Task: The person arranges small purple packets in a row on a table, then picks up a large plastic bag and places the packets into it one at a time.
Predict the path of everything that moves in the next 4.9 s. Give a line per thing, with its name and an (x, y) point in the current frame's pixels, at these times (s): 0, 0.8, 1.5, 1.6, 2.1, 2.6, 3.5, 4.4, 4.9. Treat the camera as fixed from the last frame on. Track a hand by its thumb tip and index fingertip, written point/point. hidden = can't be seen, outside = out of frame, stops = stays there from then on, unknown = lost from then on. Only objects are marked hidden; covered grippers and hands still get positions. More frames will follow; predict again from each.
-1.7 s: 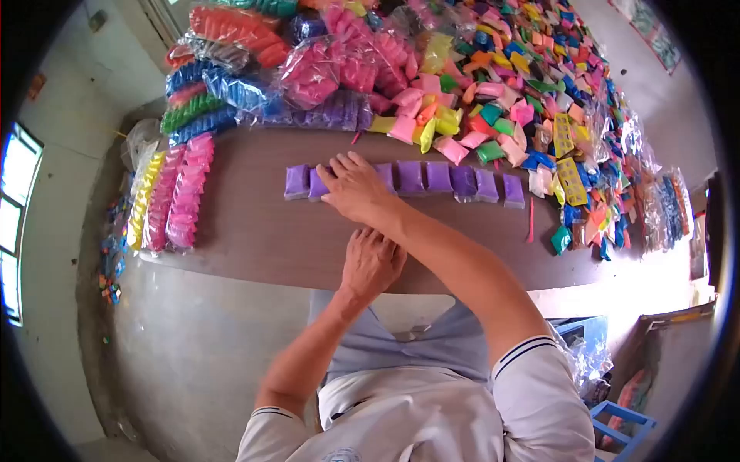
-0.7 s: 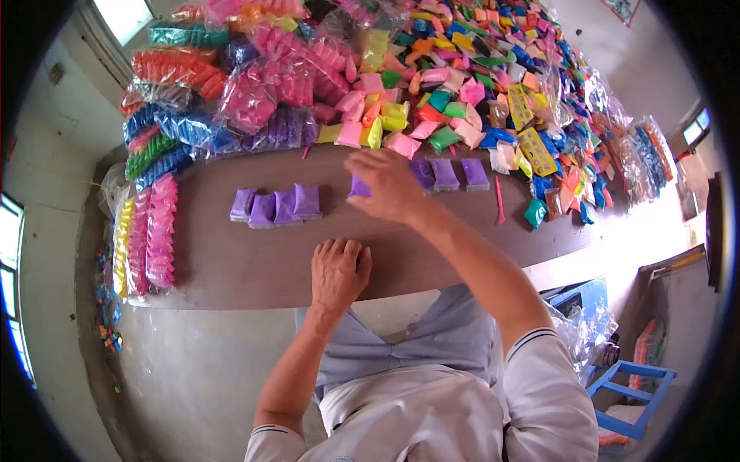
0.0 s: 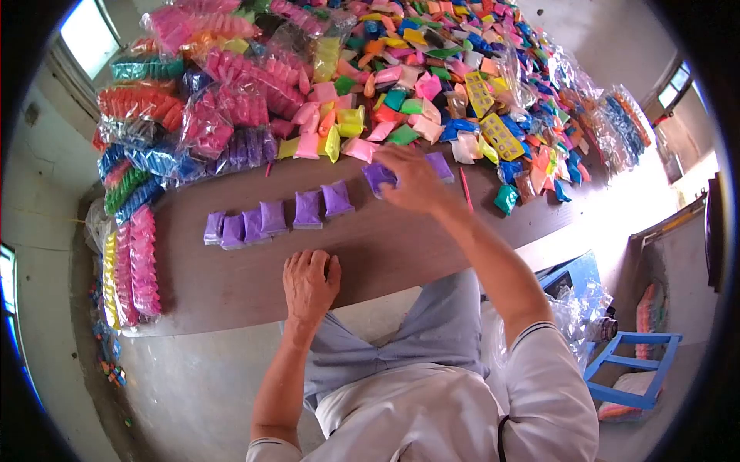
dark purple clay packet: (377, 176) (365, 186) stops
dark purple clay packet: hidden hidden hidden hidden hidden hidden (549, 87) (547, 144) (424, 244)
left hand: (332, 258)/(325, 265) (331, 258)/(324, 263) (333, 259)/(327, 263) (334, 262)/(329, 266) (331, 260)/(326, 265) (332, 259)/(329, 264) (330, 261)/(325, 265) (334, 258)/(328, 265) (368, 264)/(365, 275)
right hand: (386, 184)/(374, 152) (431, 175)/(419, 143) (322, 201)/(313, 171) (290, 219)/(275, 192) (296, 213)/(293, 195) (547, 88)/(545, 87) (556, 84)/(549, 77) (551, 142)/(539, 133) (424, 246)/(415, 238)

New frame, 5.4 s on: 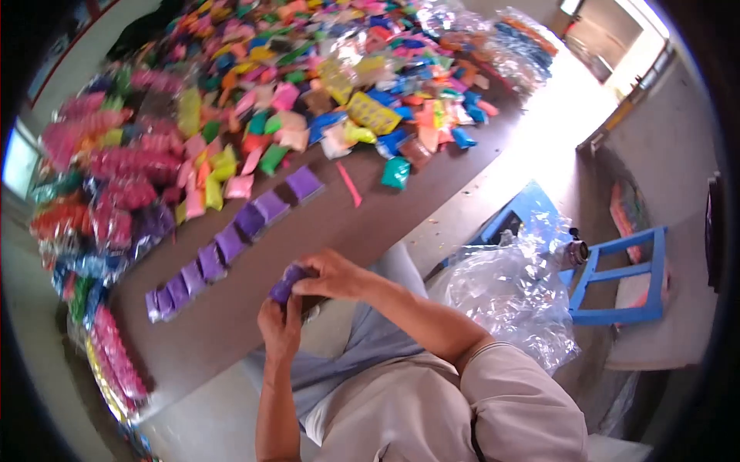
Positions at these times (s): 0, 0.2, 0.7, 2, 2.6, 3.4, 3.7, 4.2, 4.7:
dark purple clay packet: (288, 284) (295, 287) (285, 290) (287, 292) (288, 296) (317, 207) (312, 165) (306, 165) (304, 186)
left hand: (294, 294)/(290, 292) (297, 299)/(292, 297) (285, 302)/(293, 305) (282, 303)/(293, 311) (275, 303)/(287, 306) (291, 302)/(296, 303) (293, 302)/(296, 304) (296, 303)/(297, 305) (297, 312)/(292, 308)
right hand: (298, 291)/(287, 279) (300, 294)/(290, 283) (293, 294)/(288, 288) (287, 304)/(280, 286) (284, 296)/(287, 294) (321, 218)/(323, 208) (318, 169)/(322, 161) (311, 174)/(316, 150) (186, 294)/(169, 265)

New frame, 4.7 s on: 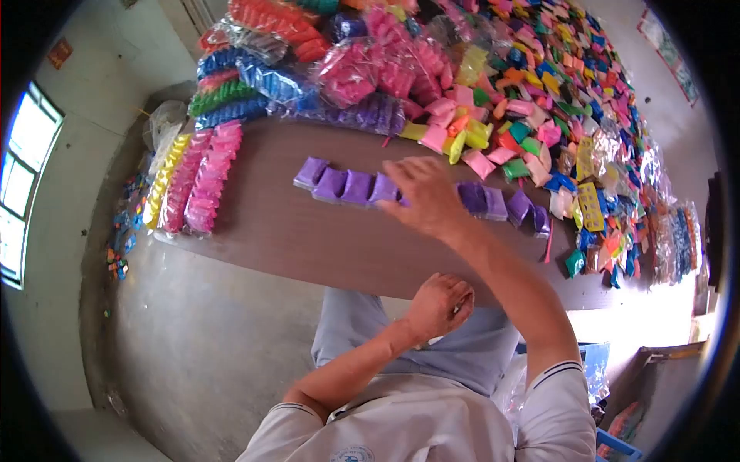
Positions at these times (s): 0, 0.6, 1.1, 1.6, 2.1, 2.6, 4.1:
purple clay packet: (310, 173) (292, 165) (280, 180) (268, 188) stops
purple clay packet: (331, 184) (305, 184) (299, 190) (282, 195) (289, 189) stops
purple clay packet: (357, 187) (357, 187) (357, 187) (357, 187) (358, 188) (307, 189) (312, 187)
purple clay packet: (384, 189) (384, 189) (384, 189) (384, 189) (379, 201) (324, 199) (335, 191)
dark purple clay packet: (472, 198) (472, 198) (472, 198) (472, 198) (472, 198) (472, 198) (445, 194)
right hand: (385, 203)/(393, 166) (302, 196)/(306, 146) (289, 204)/(282, 165) (275, 211)/(267, 173) (369, 218)/(368, 171) (316, 216)/(316, 172) (448, 213)/(457, 183)

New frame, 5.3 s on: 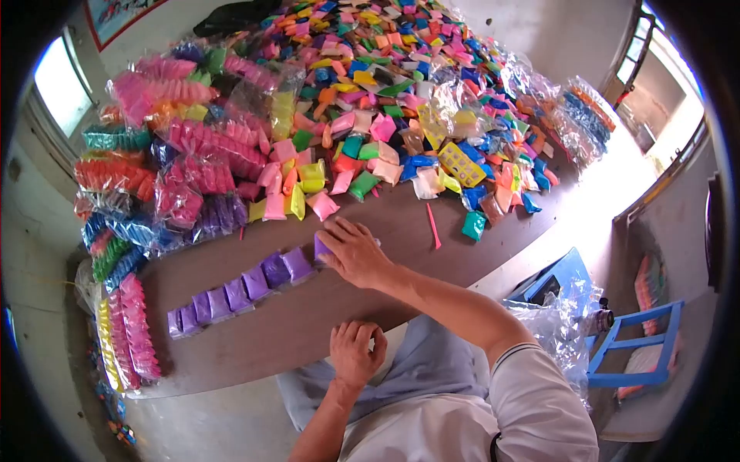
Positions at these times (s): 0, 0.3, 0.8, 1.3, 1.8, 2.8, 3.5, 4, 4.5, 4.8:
dark purple clay packet: hidden hidden (339, 126) (366, 126) (383, 222) (384, 223) (379, 228) (388, 284) (366, 320) (361, 320)
left hand: (377, 332)/(375, 331) (375, 332)/(374, 330) (375, 332)/(373, 329) (375, 332)/(374, 330) (376, 331)/(374, 329) (375, 331)/(375, 328) (375, 331)/(374, 329) (376, 324)/(371, 327) (359, 325)/(362, 324) (357, 323)/(361, 327)
right hand: (328, 250)/(326, 227) (345, 154)/(339, 146) (346, 123)/(348, 121) (374, 123)/(374, 123) (399, 240)/(396, 226) (404, 216)/(399, 202) (384, 217)/(387, 204) (385, 287)/(381, 273) (364, 315)/(359, 313) (362, 313)/(357, 313)

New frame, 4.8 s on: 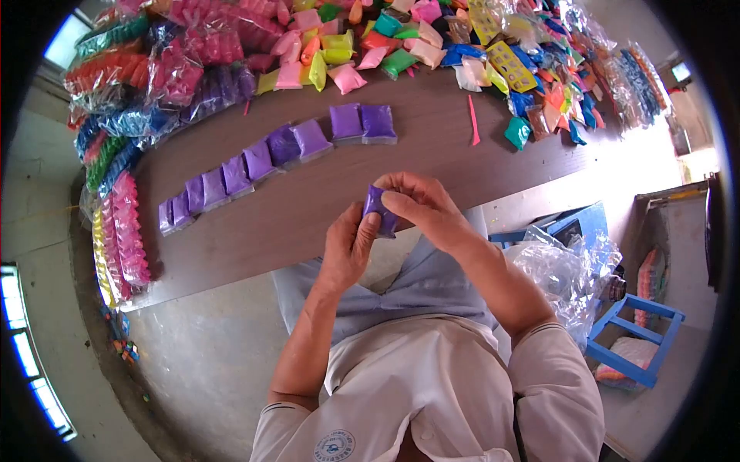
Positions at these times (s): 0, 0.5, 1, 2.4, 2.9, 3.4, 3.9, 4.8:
dark purple clay packet: (382, 209) (383, 204) (386, 199) (381, 191) (419, 157) (413, 117) stops
left hand: (376, 213)/(379, 219) (366, 206)/(378, 214) (375, 209)/(375, 219) (375, 208)/(379, 218) (388, 214)/(380, 230) (393, 219)/(387, 234) (396, 220)/(389, 234) (385, 189)/(380, 202)
right hand: (385, 199)/(378, 200) (392, 197)/(380, 196) (391, 195)/(381, 192) (383, 199)/(373, 196) (418, 156)/(426, 161) (415, 111)/(435, 93) (420, 101)/(425, 103) outside

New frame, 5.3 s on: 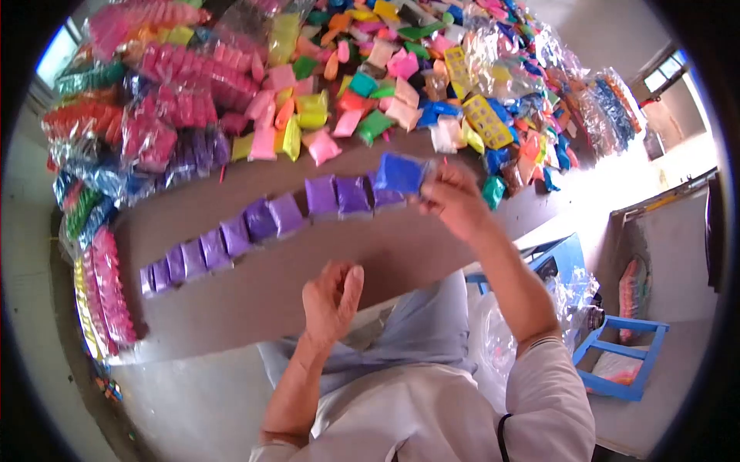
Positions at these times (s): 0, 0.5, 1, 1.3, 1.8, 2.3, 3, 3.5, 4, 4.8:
blue clay packet: (400, 174) (413, 204) (439, 61) (437, 63) hidden hidden hidden hidden hidden hidden
dark purple clay packet: hidden hidden hidden hidden hidden hidden (364, 89) (366, 260) (364, 265) (359, 252)
left hand: (357, 269)/(354, 277) (356, 276)/(351, 281) (360, 280)/(356, 282) (364, 280)/(359, 283) (366, 281)/(360, 282) (361, 280)/(355, 277) (345, 271)/(349, 277) (351, 273)/(351, 274) (351, 276)/(349, 278) (341, 271)/(344, 276)
right hand: (426, 182)/(425, 186) (422, 215)/(423, 219) (452, 74)/(450, 78) (438, 70)/(435, 76) (353, 8)/(353, 7) (332, 18)/(333, 11) (378, 88)/(368, 82) (374, 263)/(363, 249) (359, 267)/(355, 262) (349, 273)/(356, 281)

